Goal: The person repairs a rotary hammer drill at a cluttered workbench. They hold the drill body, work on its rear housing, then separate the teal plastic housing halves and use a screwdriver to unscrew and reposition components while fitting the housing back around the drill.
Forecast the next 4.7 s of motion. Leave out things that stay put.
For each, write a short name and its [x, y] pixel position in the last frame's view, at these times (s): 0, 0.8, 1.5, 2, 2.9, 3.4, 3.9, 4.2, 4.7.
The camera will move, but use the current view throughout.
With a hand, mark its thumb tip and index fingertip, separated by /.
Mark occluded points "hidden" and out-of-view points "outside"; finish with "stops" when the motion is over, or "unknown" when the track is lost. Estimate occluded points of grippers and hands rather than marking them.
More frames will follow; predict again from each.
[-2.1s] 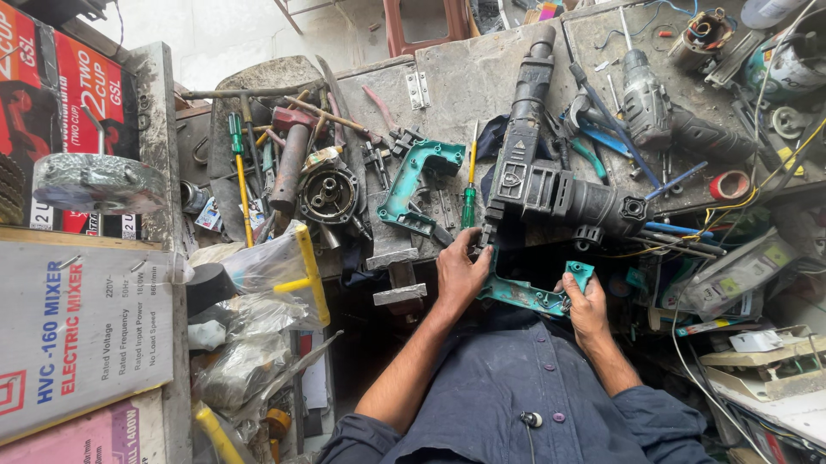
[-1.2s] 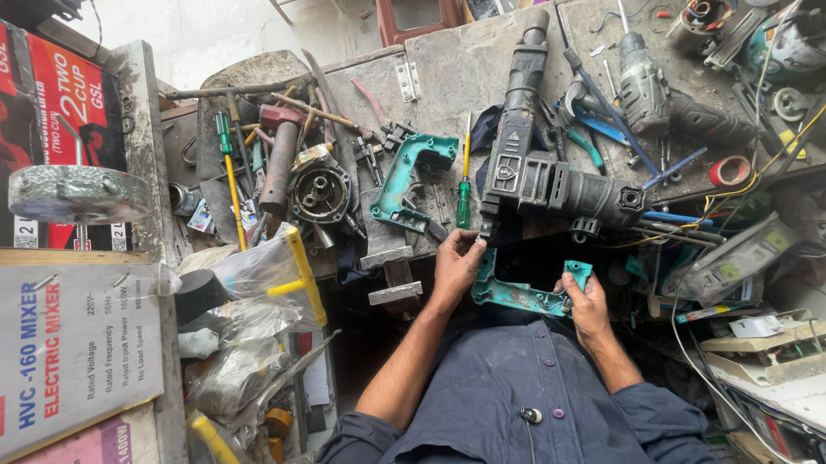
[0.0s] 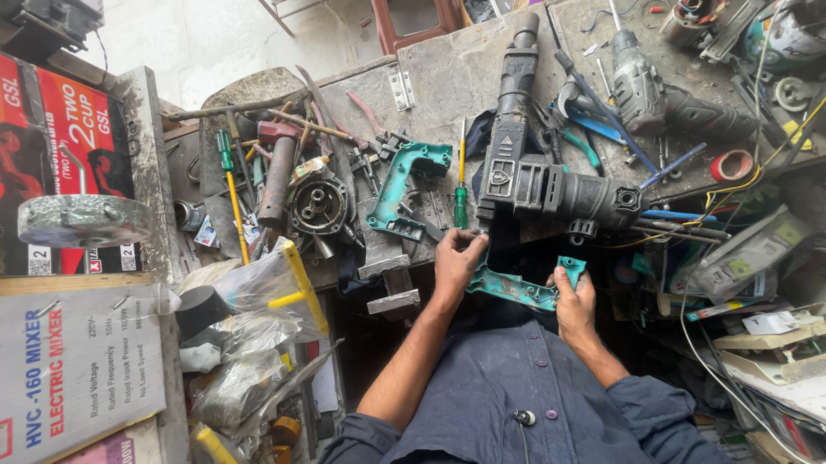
teal plastic handle housing half: [516, 290] [515, 289] [514, 291] [514, 297] [516, 276] [517, 276] [530, 276] stops
left hand: [483, 234]/[477, 240] [485, 219]/[472, 223] [485, 220]/[469, 224] [486, 217]/[473, 221] [481, 222]/[469, 224] [490, 225]/[467, 220] [491, 237]/[476, 225] stops
right hand: [557, 267]/[555, 269] [553, 263]/[552, 263] [556, 264]/[556, 263] [555, 269]/[553, 269] [553, 251]/[554, 251] [555, 253]/[555, 252] stops

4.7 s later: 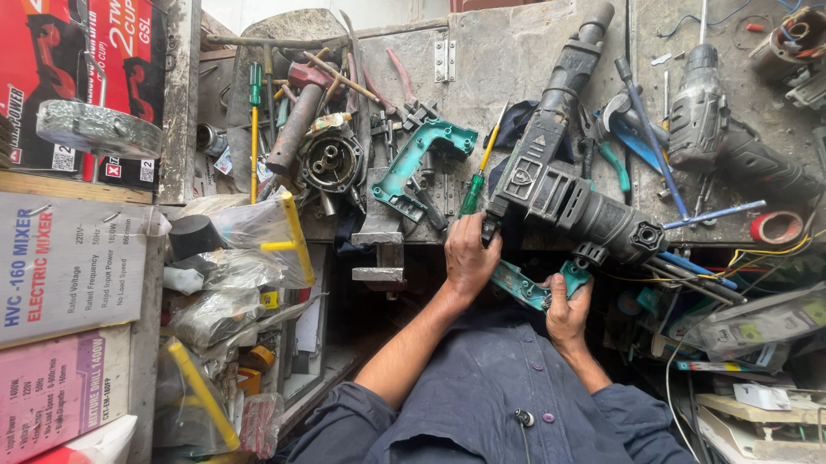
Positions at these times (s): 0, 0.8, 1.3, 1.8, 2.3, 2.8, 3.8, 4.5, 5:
teal plastic handle housing half: [523, 286] [520, 284] [521, 284] [517, 282] [515, 281] [516, 280] [520, 278] [538, 280] [535, 280]
dark gray rotary hammer drill body: [543, 175] [541, 173] [542, 173] [542, 174] [540, 173] [540, 173] [543, 171] [549, 174] [560, 170]
left hand: [495, 232]/[485, 215] [489, 248]/[482, 215] [494, 236]/[477, 230] [494, 238]/[474, 230] [491, 240]/[478, 225] [488, 248]/[477, 223] [480, 250]/[472, 241] [496, 247]/[475, 234] [511, 256]/[492, 234]
right hand: [557, 277]/[562, 273] [560, 270]/[561, 270] [561, 269]/[561, 267] [555, 262]/[554, 267] [557, 261]/[554, 268] [557, 258]/[556, 264] [559, 256]/[558, 262] [576, 260]/[575, 253] [544, 259]/[552, 238]

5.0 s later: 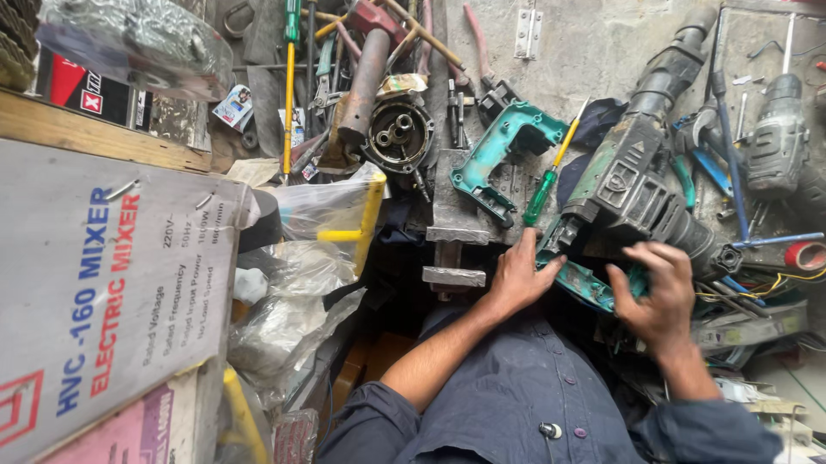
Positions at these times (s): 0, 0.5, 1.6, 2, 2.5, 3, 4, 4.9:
teal plastic handle housing half: [587, 287] [594, 291] [589, 290] [584, 288] [582, 291] [568, 287] [546, 286] [544, 286]
dark gray rotary hammer drill body: [632, 178] [639, 178] [640, 174] [636, 173] [626, 178] [606, 181] [596, 178] [590, 174]
left hand: [563, 260]/[539, 234] [553, 257]/[544, 240] [549, 254]/[548, 226] [545, 258]/[545, 232] [538, 254]/[526, 232] [551, 222]/[526, 217] [539, 214]/[534, 224] [539, 170]/[539, 201]
right hand: [613, 270]/[632, 251] [581, 241]/[560, 229] [577, 240]/[550, 225] [573, 239]/[549, 225] [635, 232]/[662, 193] [609, 297]/[626, 294] [588, 290]/[577, 281] [586, 293]/[572, 278]

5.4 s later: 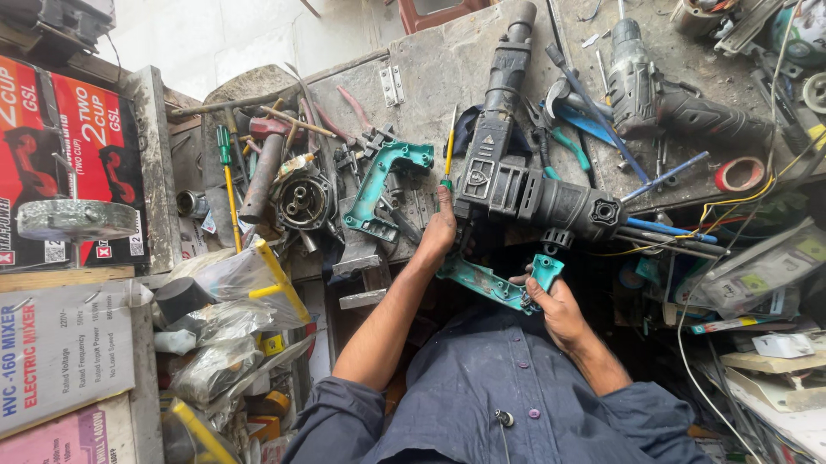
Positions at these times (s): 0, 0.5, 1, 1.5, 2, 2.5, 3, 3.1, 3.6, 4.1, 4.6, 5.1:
left hand: [439, 185]/[463, 233] [443, 190]/[456, 235] [445, 188]/[456, 234] [445, 186]/[475, 220] [455, 180]/[465, 224] [455, 183]/[477, 203] [452, 186]/[472, 216] [458, 183]/[472, 214] [455, 179]/[471, 200] [455, 183]/[466, 206] [451, 177]/[470, 221] [446, 178]/[464, 220]
right hand: [530, 278]/[524, 268] [534, 269]/[529, 259] [541, 262]/[533, 256] [570, 247]/[536, 254] [580, 243]/[535, 252] [557, 245]/[535, 254] [547, 244]/[540, 250] stops

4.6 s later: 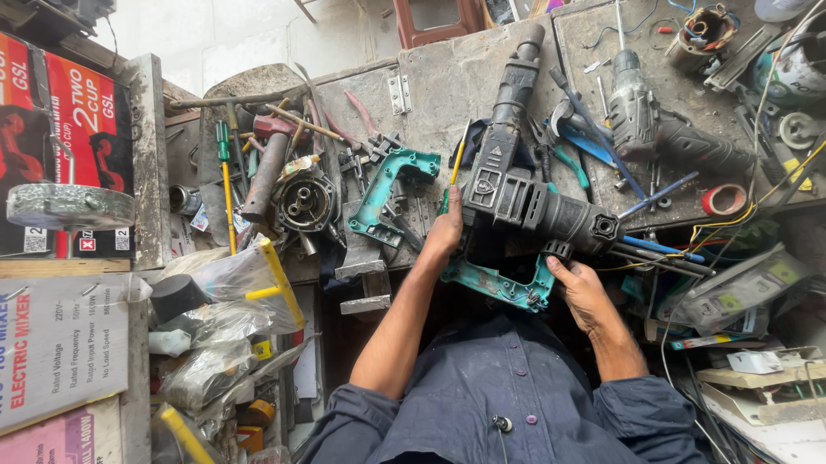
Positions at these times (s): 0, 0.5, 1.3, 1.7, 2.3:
left hand: [452, 187]/[466, 232] [448, 188]/[461, 231] [463, 193]/[477, 203] [467, 215]/[476, 224] [477, 225]/[474, 220]
right hand: [551, 259]/[541, 259] [545, 259]/[536, 260] [559, 251]/[555, 254] [565, 251]/[558, 255] [571, 254]/[561, 254]

